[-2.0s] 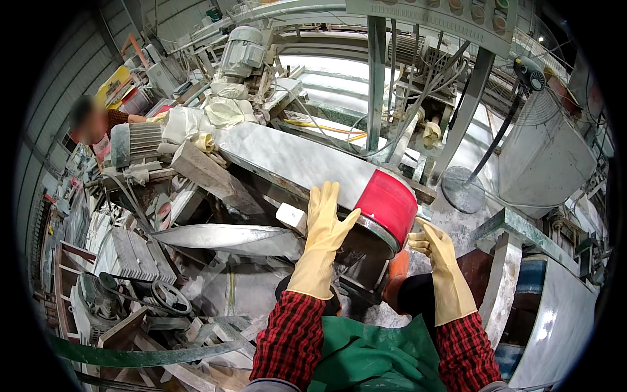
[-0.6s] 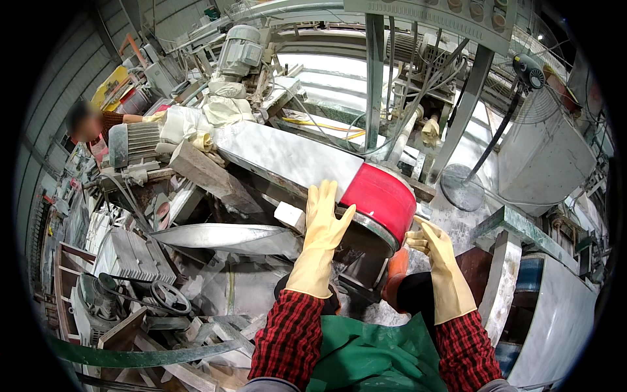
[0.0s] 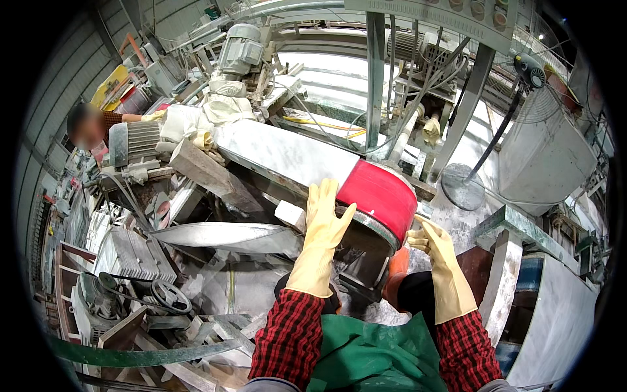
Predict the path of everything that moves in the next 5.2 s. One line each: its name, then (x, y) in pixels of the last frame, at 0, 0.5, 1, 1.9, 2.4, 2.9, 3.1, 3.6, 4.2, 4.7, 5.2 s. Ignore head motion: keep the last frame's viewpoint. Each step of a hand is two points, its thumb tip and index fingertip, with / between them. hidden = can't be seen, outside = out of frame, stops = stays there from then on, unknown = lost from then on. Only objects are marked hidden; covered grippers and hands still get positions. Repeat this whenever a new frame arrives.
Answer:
left hand: (353, 209)/(335, 183) (350, 208)/(333, 183) (351, 208)/(334, 182) (350, 208)/(335, 182) (351, 209)/(335, 183) (350, 208)/(335, 182) (351, 208)/(334, 182) (349, 210)/(335, 183) (352, 208)/(335, 183) (354, 206)/(337, 183) (336, 204)/(326, 181)

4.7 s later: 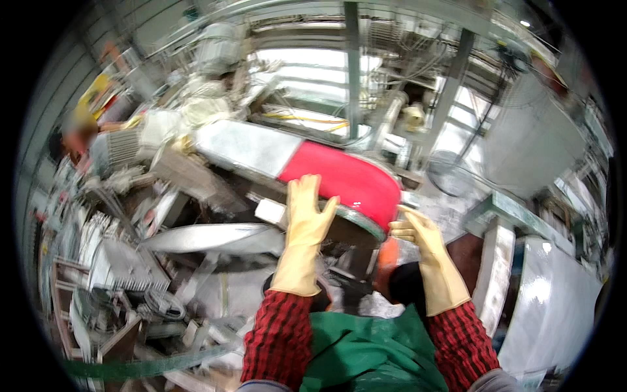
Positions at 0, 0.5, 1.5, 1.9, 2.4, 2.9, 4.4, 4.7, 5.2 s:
long grey-white marble slab: (527, 304) (527, 304) (552, 290) (552, 289) (504, 216) (340, 176) (331, 181) (332, 178) (322, 177)
left hand: (331, 203)/(311, 180) (313, 202)/(300, 180) (309, 201)/(299, 180) (308, 201)/(299, 182) (429, 226)/(422, 210) (320, 180)/(331, 173) (298, 202)/(310, 198) (279, 204)/(295, 198) (278, 202)/(294, 197)
right hand: (406, 213)/(397, 209) (502, 255)/(518, 241) (550, 304)/(555, 299) (549, 302)/(554, 306) (517, 255)/(520, 246) (401, 213)/(402, 174) (420, 187)/(414, 186) (419, 185)/(414, 182) (405, 182)/(401, 180)

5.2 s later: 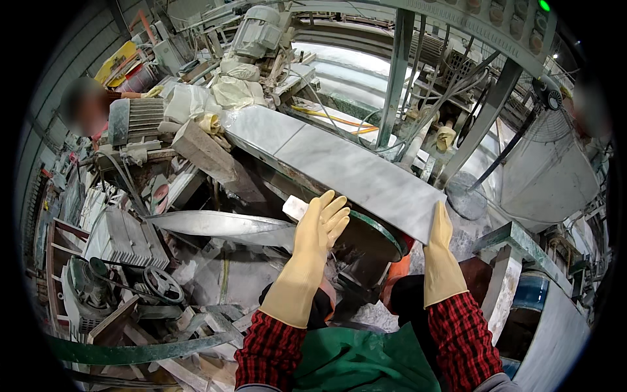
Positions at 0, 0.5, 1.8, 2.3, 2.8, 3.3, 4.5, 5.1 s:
long grey-white marble slab: (361, 180) (360, 180) (325, 188) (289, 185) stops
left hand: (317, 198)/(332, 195) (322, 197)/(333, 195) (320, 192)/(321, 185) (323, 191)/(324, 185) (327, 190)/(328, 183) (326, 191)/(327, 183) (237, 200)/(237, 187) (93, 224)/(84, 221)
right hand: (438, 202)/(433, 199) (427, 199)/(426, 198) (421, 227)/(417, 214) (452, 220)/(444, 210) (485, 231)/(479, 221) (488, 230)/(482, 221) (484, 227)/(477, 219) (479, 222)/(473, 214)

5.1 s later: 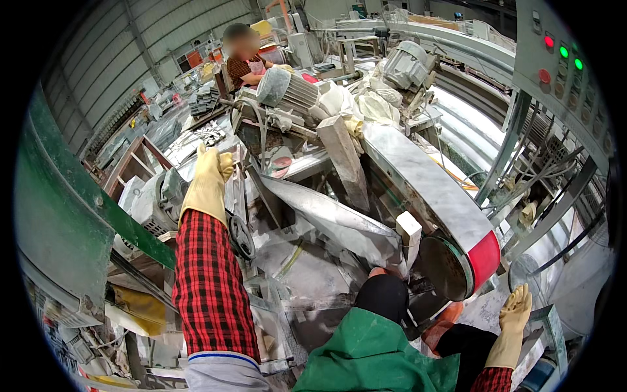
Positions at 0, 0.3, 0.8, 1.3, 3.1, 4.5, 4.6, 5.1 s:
left hand: (218, 152)/(204, 146) (334, 140)/(339, 144) (430, 216)/(434, 214) (439, 222)/(443, 223) (439, 202)/(445, 199) (460, 257)/(463, 249) stops

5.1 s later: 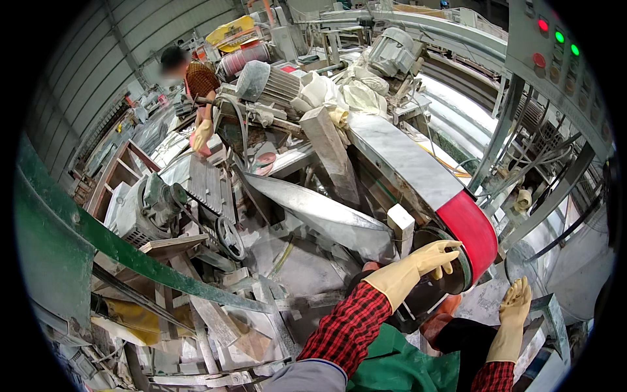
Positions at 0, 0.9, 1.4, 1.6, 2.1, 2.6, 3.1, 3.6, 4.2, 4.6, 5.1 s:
long grey-white marble slab: hidden hidden hidden hidden hidden hidden hidden (538, 381) hidden hidden (509, 244)
left hand: (457, 253)/(459, 242) (453, 257)/(457, 246) (453, 260)/(457, 248) (455, 260)/(457, 250) (454, 261)/(457, 249) (453, 261)/(456, 248) (456, 264)/(460, 250) (455, 267)/(457, 256) (444, 263)/(446, 253) (463, 262)/(467, 256) (526, 240)/(525, 262)
right hand: (528, 285)/(525, 277) (529, 287)/(527, 278) (529, 288)/(526, 279) (529, 288)/(527, 279) (529, 288)/(527, 279) (531, 289)/(529, 279) (522, 370)/(535, 364) outside/(529, 387) unknown

